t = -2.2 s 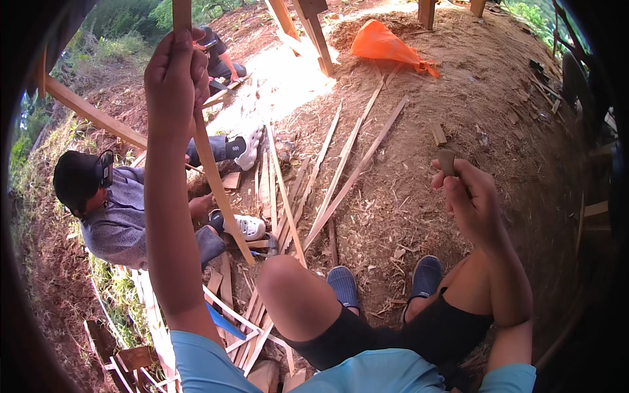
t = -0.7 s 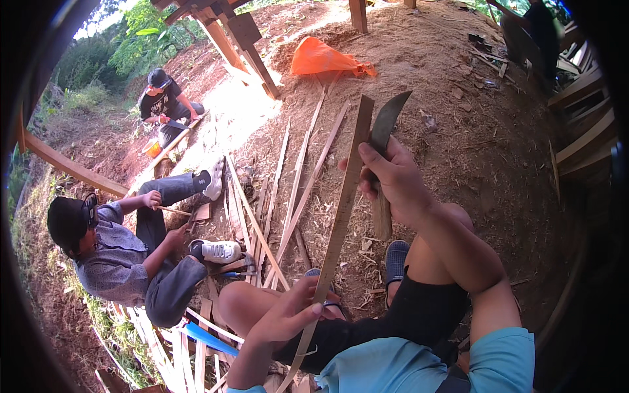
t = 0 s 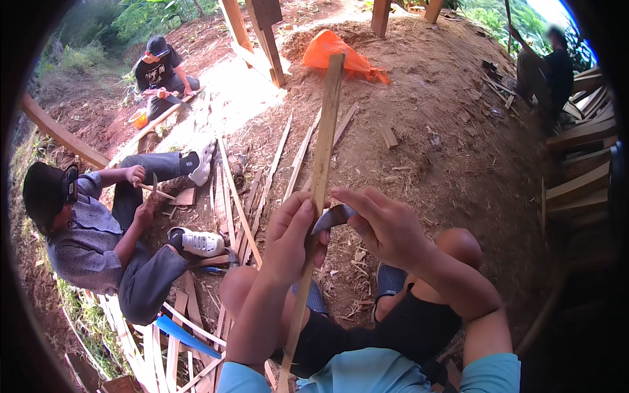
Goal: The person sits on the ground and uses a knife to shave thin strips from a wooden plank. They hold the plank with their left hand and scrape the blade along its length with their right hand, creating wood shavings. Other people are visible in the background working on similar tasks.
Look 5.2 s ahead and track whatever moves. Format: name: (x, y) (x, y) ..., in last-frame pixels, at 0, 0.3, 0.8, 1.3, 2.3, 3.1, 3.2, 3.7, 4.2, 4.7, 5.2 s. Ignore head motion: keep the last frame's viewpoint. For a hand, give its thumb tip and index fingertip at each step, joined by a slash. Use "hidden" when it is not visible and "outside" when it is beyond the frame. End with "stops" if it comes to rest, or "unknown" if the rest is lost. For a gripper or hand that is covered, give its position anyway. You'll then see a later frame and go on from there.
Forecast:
long thin wooden strip: (316, 211) (304, 207) (311, 207) (337, 219) (312, 216) (318, 215) (317, 215) (314, 217) (303, 216) (301, 222) (284, 220)
curved knife with wooden handle: (349, 213) (336, 212) (342, 210) (383, 159) (340, 216) (352, 215) (352, 214) (366, 204) (339, 218) (368, 164) (316, 218)
left hand: (301, 201)/(322, 203) (294, 205)/(310, 202) (302, 207)/(312, 204) (321, 227)/(331, 220) (302, 215)/(321, 227) (306, 216)/(324, 225) (307, 219)/(324, 226) (304, 219)/(316, 229) (297, 226)/(307, 230) (293, 231)/(305, 238) (271, 220)/(291, 236)
right hand: (349, 221)/(342, 189) (343, 223)/(330, 201) (354, 224)/(335, 206) (376, 184)/(373, 159) (351, 227)/(334, 211) (356, 228)/(343, 208) (357, 227)/(345, 206) (366, 215)/(359, 194) (345, 230)/(330, 210) (364, 177)/(362, 152) (325, 232)/(303, 212)

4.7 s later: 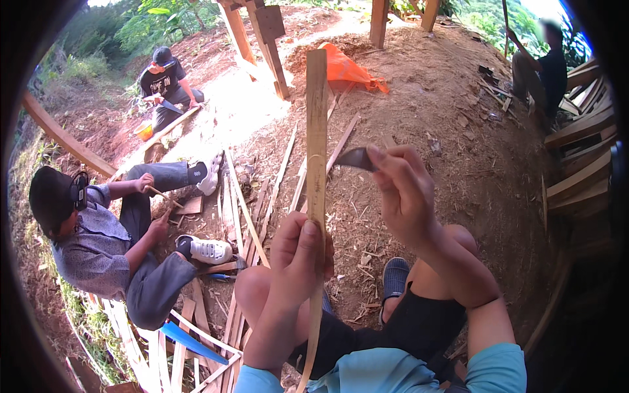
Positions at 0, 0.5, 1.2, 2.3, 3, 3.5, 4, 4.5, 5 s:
long thin wooden strip: (316, 214) (300, 213) (315, 213) (301, 215) (302, 217) (302, 215) (311, 217) (294, 229) (294, 233)
curved knife with wooden handle: (375, 160) (329, 211) (361, 142) (328, 181) (335, 178) (328, 220) (349, 188) (341, 221) (335, 230)
left hand: (309, 222)/(320, 229) (289, 214)/(307, 228) (300, 227)/(318, 243) (295, 218)/(306, 226) (302, 225)/(310, 230) (297, 223)/(310, 227) (303, 228)/(314, 235) (275, 233)/(300, 253) (280, 234)/(298, 254)
right hand: (372, 173)/(370, 150) (337, 225)/(319, 204) (361, 152)/(357, 130) (334, 191)/(326, 173) (343, 188)/(333, 171) (335, 230)/(323, 211) (353, 194)/(348, 178) (343, 233)/(336, 213) (336, 244)/(329, 223)

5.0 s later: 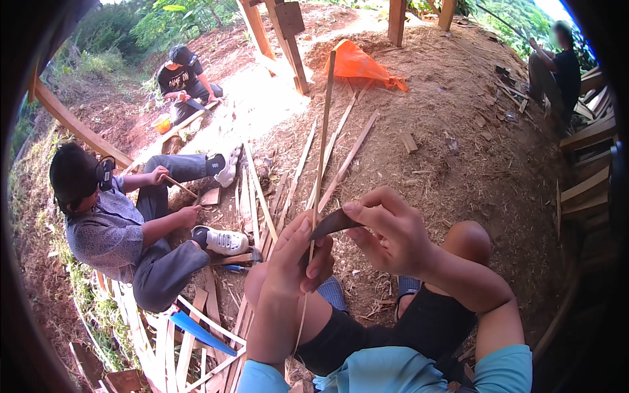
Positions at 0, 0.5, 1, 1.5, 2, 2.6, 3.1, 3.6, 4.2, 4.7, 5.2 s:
long thin wooden strip: (314, 218) (322, 216) (325, 218) (355, 234) (336, 213) (339, 210) (341, 218) (331, 216) (334, 218) (322, 218) (319, 214)
curved knife with wooden handle: (355, 216) (354, 217) (357, 203) (414, 155) (365, 214) (370, 205) (364, 220) (360, 218) (418, 148) (352, 210) (348, 213)
left hand: (300, 218)/(318, 239) (309, 220)/(328, 236) (315, 220)/(331, 235) (349, 231)/(356, 254) (331, 218)/(344, 226) (338, 215)/(347, 227) (340, 222)/(346, 232) (327, 219)/(337, 225) (328, 222)/(338, 237) (320, 221)/(328, 218) (316, 225)/(324, 219)
right hand: (355, 231)/(349, 208) (355, 226)/(348, 206) (356, 212)/(355, 194) (405, 148)/(406, 133) (367, 222)/(364, 205) (371, 211)/(369, 195) (365, 231)/(361, 212) (361, 227)/(359, 208) (408, 155)/(412, 142) (357, 220)/(353, 203) (349, 223)/(344, 205)

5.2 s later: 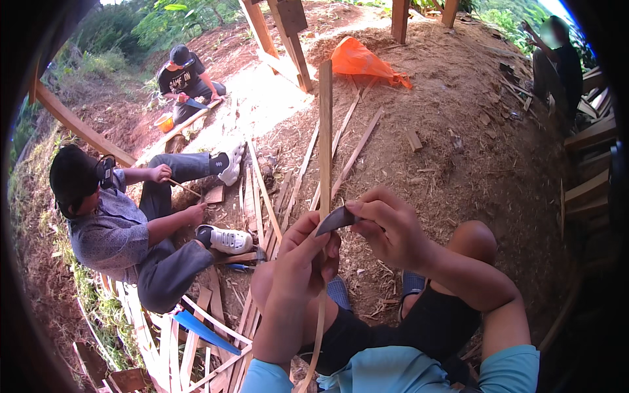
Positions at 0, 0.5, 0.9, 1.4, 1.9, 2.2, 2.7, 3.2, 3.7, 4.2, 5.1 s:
long thin wooden strip: (325, 216) (358, 234) (338, 223) (344, 213) (344, 214) (370, 235) (336, 217) (340, 213) (339, 218) (339, 225) (361, 233)
curved knife with wooden handle: (355, 214) (417, 143) (370, 223) (373, 208) (380, 189) (442, 130) (367, 214) (376, 188) (379, 188) (390, 192) (426, 181)
left hand: (322, 227)/(330, 221) (352, 240)/(365, 242) (333, 232)/(346, 222) (340, 226)/(349, 223) (341, 219)/(354, 225) (363, 240)/(372, 248) (335, 227)/(343, 224) (338, 219)/(348, 223) (337, 224)/(346, 234) (337, 232)/(347, 238) (357, 243)/(365, 249)
right hand: (355, 225)/(351, 207) (410, 151)/(412, 137) (369, 231)/(368, 214) (372, 217)/(370, 201) (377, 198)/(378, 181) (426, 143)/(429, 130) (368, 225)/(364, 207) (373, 199)/(375, 180) (376, 199)/(376, 178) (391, 200)/(386, 191) (414, 188)/(420, 185)

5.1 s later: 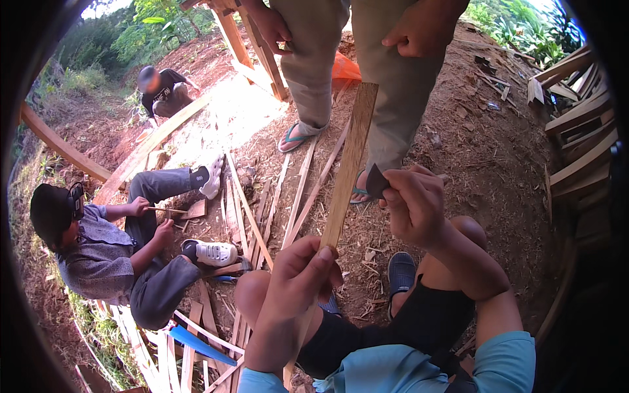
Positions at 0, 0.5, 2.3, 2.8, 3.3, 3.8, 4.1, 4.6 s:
long thin wooden strip: (329, 239) (338, 239) (340, 236) (340, 235) (356, 238) (330, 227) (336, 220) (315, 187)
curved knife with wooden handle: (390, 182) (387, 197) (390, 188) (382, 203) (404, 200) (388, 191) (374, 204) (374, 222)
left hand: (325, 249)/(335, 254) (333, 249)/(344, 253) (336, 244)/(346, 250) (340, 243)/(349, 248) (359, 245)/(360, 246) (328, 228)/(339, 236) (327, 219)/(339, 228) (315, 225)/(319, 230)
right hand: (378, 190)/(384, 186) (361, 217)/(384, 206) (372, 201)/(384, 194) (364, 217)/(377, 209) (383, 203)/(386, 195) (382, 189)/(373, 180) (362, 219)/(350, 189) (340, 244)/(349, 214)

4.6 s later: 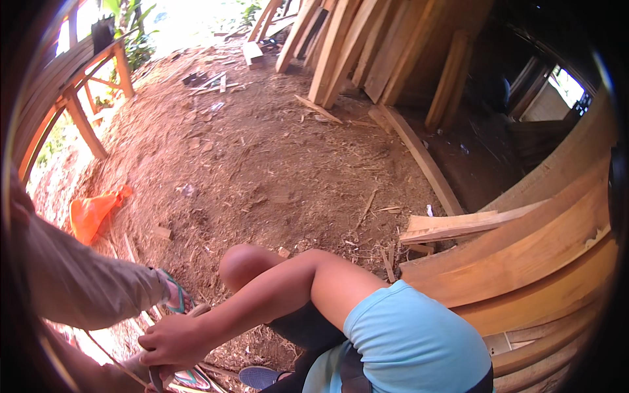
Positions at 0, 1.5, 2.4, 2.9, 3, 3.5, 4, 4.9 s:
long thin wooden strip: (123, 368) (149, 378) (149, 374) (148, 368) (151, 365) (159, 361) (168, 355) (157, 364)
curved knife with wooden handle: (169, 344) (139, 346) (140, 341) (146, 335) (145, 330) (147, 320) (149, 307) (153, 307)
left hand: (147, 388)/(157, 383) (150, 384)/(165, 383) (150, 378)/(164, 379) (149, 372)/(160, 371) (153, 369)/(162, 368) (161, 364)/(169, 363) (171, 360)/(177, 358) (157, 370)/(172, 370)
right hand: (174, 378)/(153, 358) (144, 363)/(134, 341) (140, 356)/(149, 345) (145, 355)/(146, 343) (133, 347)/(135, 338) (138, 337)/(141, 335) (153, 328)/(148, 324) (153, 330)/(140, 308)

